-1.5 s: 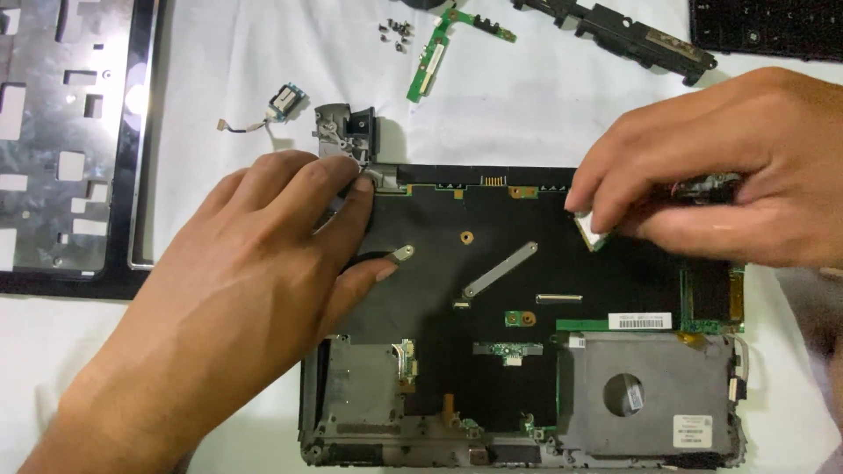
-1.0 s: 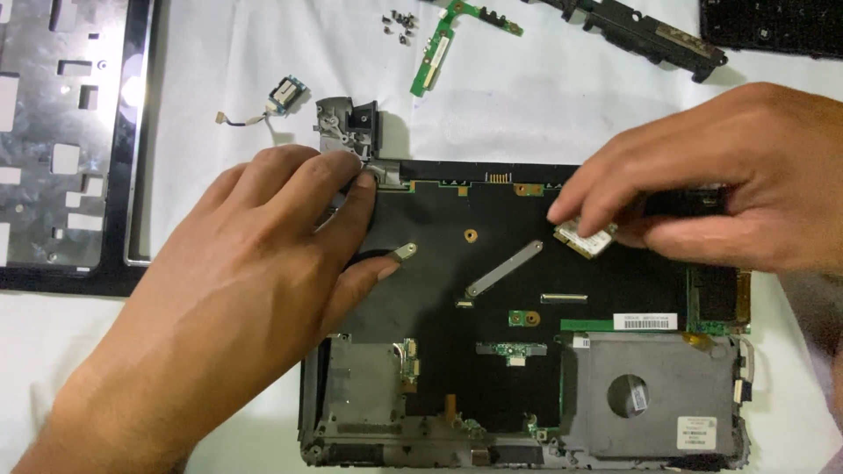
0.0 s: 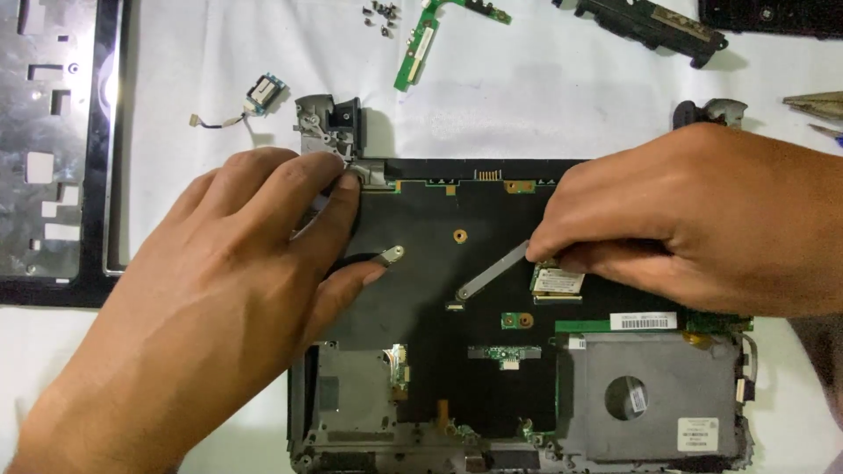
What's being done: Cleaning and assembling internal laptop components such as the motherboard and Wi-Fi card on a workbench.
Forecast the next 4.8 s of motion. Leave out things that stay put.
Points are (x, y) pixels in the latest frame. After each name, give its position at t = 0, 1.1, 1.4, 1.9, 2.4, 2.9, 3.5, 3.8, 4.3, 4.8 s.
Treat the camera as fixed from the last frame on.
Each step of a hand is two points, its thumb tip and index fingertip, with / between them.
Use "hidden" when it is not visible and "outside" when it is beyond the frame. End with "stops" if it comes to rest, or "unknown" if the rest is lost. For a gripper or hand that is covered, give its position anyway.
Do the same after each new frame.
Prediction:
small Wi-Fi card with white label: (558, 280) (564, 286) (566, 286) (566, 285) (565, 287) (567, 286) (584, 261) (571, 286) (570, 286) (598, 226)
left hand: (374, 275)/(352, 189) (376, 277)/(353, 192) (375, 280)/(355, 191) (375, 281)/(355, 194) (576, 440)/(604, 406) (552, 413)/(583, 368) (545, 407)/(582, 365) (551, 412)/(580, 363) (550, 411)/(583, 365) (544, 407)/(583, 367)
right hand: (575, 270)/(527, 260) (576, 279)/(524, 263) (571, 275)/(538, 280) (566, 272)/(535, 280) (571, 275)/(533, 271) (569, 279)/(537, 275) (569, 276)/(548, 275) (569, 278)/(547, 273) (570, 271)/(531, 255) (573, 260)/(542, 248)

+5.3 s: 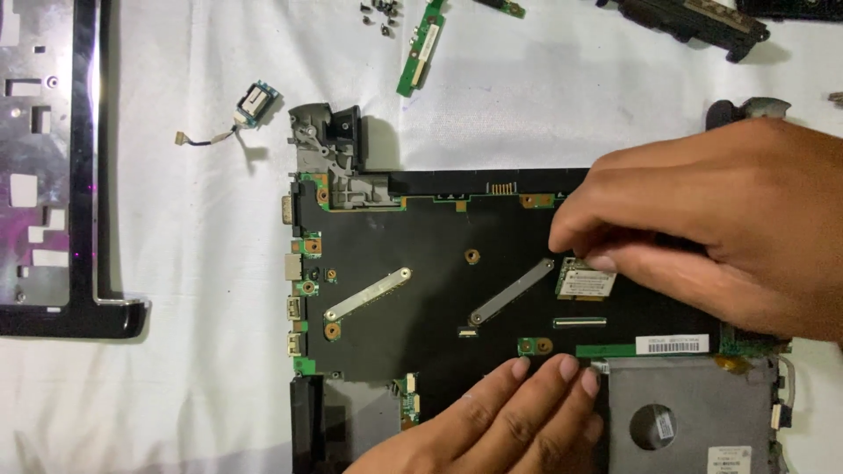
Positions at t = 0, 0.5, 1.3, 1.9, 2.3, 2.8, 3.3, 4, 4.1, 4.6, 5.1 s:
small Wi-Fi card with white label: (586, 280) (582, 295) (588, 272) (619, 149) (607, 112) (597, 115) (599, 103) (601, 102) (603, 103) (629, 81) (613, 84)
left hand: (558, 442)/(596, 394) (562, 456)/(599, 398) (504, 419)/(535, 325) (431, 351)/(428, 240) (404, 382)/(414, 258) (287, 310)/(205, 288) (274, 295)/(185, 301) (266, 296)/(166, 319) (267, 295)/(148, 323) (270, 292)/(154, 307) (260, 292)/(199, 299)
right hand: (588, 255)/(555, 248) (590, 304)/(550, 260) (594, 275)/(559, 251) (628, 119)/(612, 102) (623, 83)/(609, 70) (598, 103)/(602, 80) (590, 118)/(592, 65) (588, 120)/(590, 67) (590, 120)/(593, 69) (618, 96)/(611, 34) (616, 100)/(605, 48)

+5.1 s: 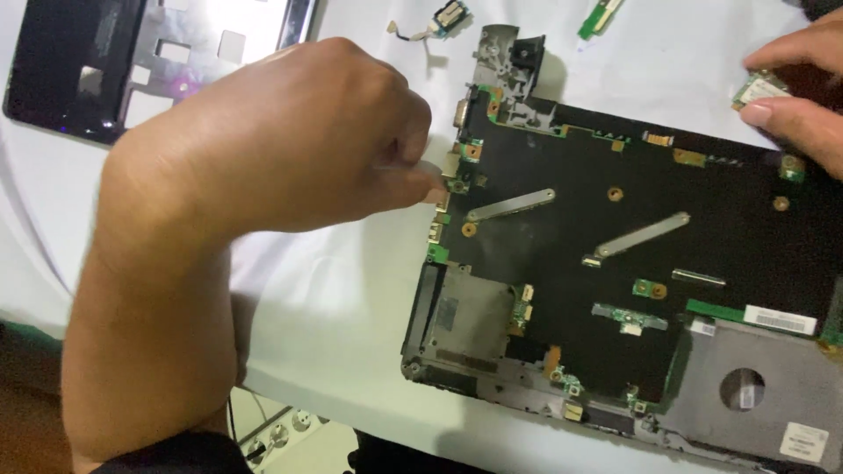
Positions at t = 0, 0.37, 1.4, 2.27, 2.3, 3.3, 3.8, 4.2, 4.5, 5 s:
small Wi-Fi card with white label: (760, 92) (759, 103) (748, 113) (764, 113) stops
left hand: (426, 187)/(372, 181) (452, 176)/(422, 152) (498, 311)/(603, 111) (450, 304)/(467, 121) (449, 305)/(457, 124) (446, 307)/(411, 173) (450, 312)/(408, 178) (476, 300)/(432, 176) (513, 252)/(537, 242) (594, 260)/(549, 291)
right hand: (757, 109)/(757, 58) (753, 113)/(755, 66) (777, 117)/(752, 73) (693, 335)/(699, 177) (692, 331)/(699, 176) (688, 327)/(676, 188) (698, 327)/(671, 195) (686, 333)/(660, 192) (689, 333)/(666, 194) (690, 331)/(666, 200)

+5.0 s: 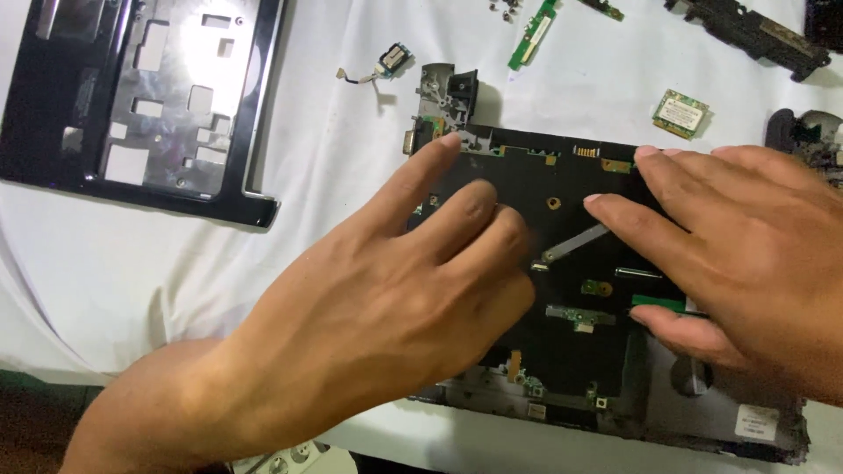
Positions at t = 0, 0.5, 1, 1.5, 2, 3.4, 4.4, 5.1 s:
small Wi-Fi card with white label: (680, 113) (680, 113) (680, 113) (680, 113) (680, 113) (680, 113) (680, 113) (701, 97)
black and green laptop motherboard: (595, 254) (602, 257) (610, 260) (635, 232) (636, 153) (619, 223) (607, 270) (609, 263)
left hand: (514, 252)/(480, 284) (495, 240)/(478, 285) (339, 441)/(464, 192) (370, 200)/(438, 184) (434, 156)/(423, 117) (442, 174)/(346, 185) (441, 228)/(354, 244) (454, 225)/(356, 217)
right hand: (641, 317)/(598, 196) (660, 326)/(610, 193) (691, 320)/(631, 207) (746, 268)/(658, 171) outside/(806, 114) (788, 245)/(744, 209) (702, 135)/(698, 85) (706, 99)/(697, 69)

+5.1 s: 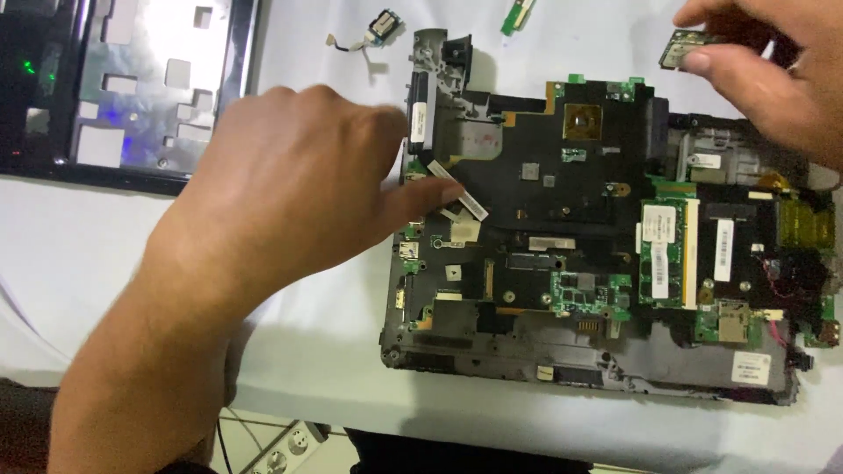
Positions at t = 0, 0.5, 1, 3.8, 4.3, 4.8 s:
small Wi-Fi card with white label: (688, 51) (609, 273) (609, 241) (600, 225) (604, 221) (592, 242)
black and green laptop motherboard: (606, 219) (616, 205) stops
white and purple toothbrush: hidden outside outside hidden hidden (760, 256)
left hand: (459, 185)/(359, 183) (585, 299)/(587, 266) (593, 240)/(574, 238) (576, 237)/(597, 201) (580, 236)/(604, 209) (579, 245)/(600, 238)
right hand: (691, 55)/(682, 26) (626, 290)/(630, 259) outside (793, 236)/(801, 188) unknown

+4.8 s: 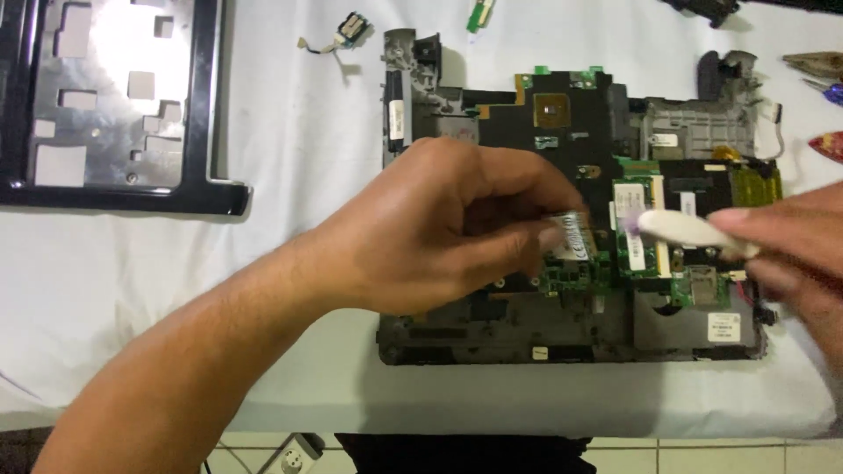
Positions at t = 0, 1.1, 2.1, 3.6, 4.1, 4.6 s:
small Wi-Fi card with white label: (572, 236) (585, 242) (569, 255) (582, 201) (603, 211) (598, 213)
white and purple toothbrush: (718, 237) (750, 199) (733, 193) hidden hidden (632, 232)
left hand: (559, 239)/(577, 232) (543, 260)/(561, 234) (540, 242)/(572, 232) (576, 223)/(574, 213) (579, 223)/(594, 204) (575, 212)/(603, 188)
right hand: (761, 262)/(724, 214) (619, 252)/(613, 219) (596, 229)/(613, 256) unknown

